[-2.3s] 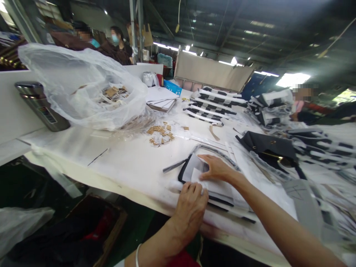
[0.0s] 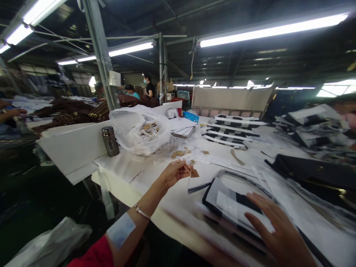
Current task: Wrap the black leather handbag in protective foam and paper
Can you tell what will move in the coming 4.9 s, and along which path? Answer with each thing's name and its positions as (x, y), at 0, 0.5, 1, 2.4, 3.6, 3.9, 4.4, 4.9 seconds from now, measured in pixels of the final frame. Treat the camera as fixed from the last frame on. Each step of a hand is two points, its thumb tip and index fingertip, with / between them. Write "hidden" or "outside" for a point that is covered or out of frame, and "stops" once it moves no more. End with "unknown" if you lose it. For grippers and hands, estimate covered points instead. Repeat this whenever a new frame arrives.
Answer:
black handbag wrapped in white foam: (245, 211) (245, 211) (245, 211) (245, 211) (248, 215) (245, 210) (227, 202) (227, 202)
brown hang tag with string: (192, 172) (220, 191) (216, 198) (244, 260) (216, 175) (214, 176) (212, 178) (212, 171)
left hand: (187, 160)/(187, 167) (209, 178)/(212, 184) (213, 189)/(212, 188) (248, 250)/outside (217, 179)/(219, 176) (214, 178)/(216, 179) (213, 173)/(212, 175) (210, 168)/(208, 171)
right hand: (248, 216)/(247, 198) (218, 203)/(217, 199) (224, 217)/(221, 203) (238, 236)/(237, 256) (219, 181)/(219, 181) (218, 182)/(219, 183) (222, 171)/(220, 172) (211, 169)/(212, 171)

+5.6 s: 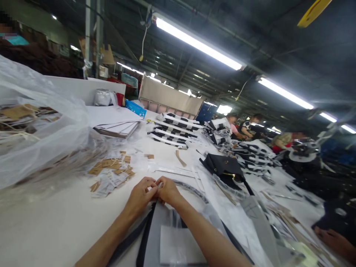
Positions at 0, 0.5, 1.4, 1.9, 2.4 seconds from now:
black handbag wrapped in white foam: (184, 237) (183, 235) (185, 239) (179, 243) (195, 251)
brown hang tag with string: (156, 188) (154, 195) (140, 188) (141, 196) (141, 196)
left hand: (157, 187)/(157, 192) (154, 194)/(153, 192) (136, 183)/(135, 181) (135, 178)/(136, 173) (146, 229)/(150, 216)
right hand: (153, 194)/(154, 189) (156, 192)/(157, 188) (153, 194)/(152, 197) (172, 233)/(171, 208) (174, 255)/(172, 227)

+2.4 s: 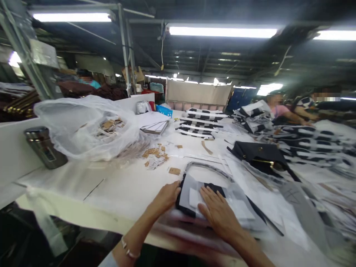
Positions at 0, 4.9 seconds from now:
right hand: (199, 205)/(198, 191) (249, 152)/(250, 146)

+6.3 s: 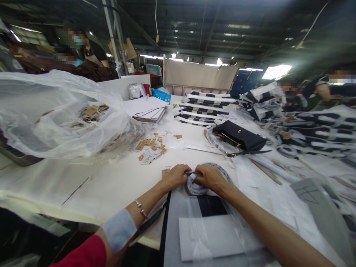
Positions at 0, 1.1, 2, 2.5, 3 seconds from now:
left hand: (184, 177)/(192, 174) (191, 175)/(192, 173) stops
right hand: (196, 178)/(197, 174) (197, 175)/(195, 170) (243, 173)/(239, 174) (241, 185)/(240, 184) (227, 166)/(228, 166)

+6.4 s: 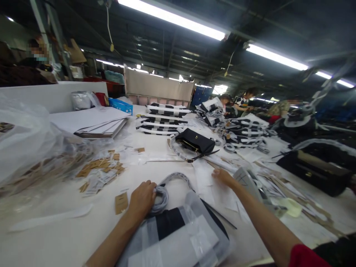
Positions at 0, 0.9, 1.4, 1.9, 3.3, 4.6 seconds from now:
short white paper strip: hidden hidden hidden hidden (210, 196) (221, 196)

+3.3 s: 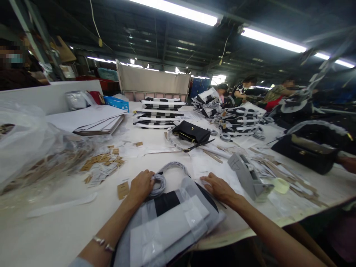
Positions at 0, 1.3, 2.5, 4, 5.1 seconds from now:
short white paper strip: (205, 180) (213, 179) (155, 189) (156, 168) (153, 171)
right hand: (207, 185)/(201, 180) (220, 172)/(223, 174) (165, 192)/(165, 195) (154, 162)/(156, 166) (151, 172)/(151, 174)

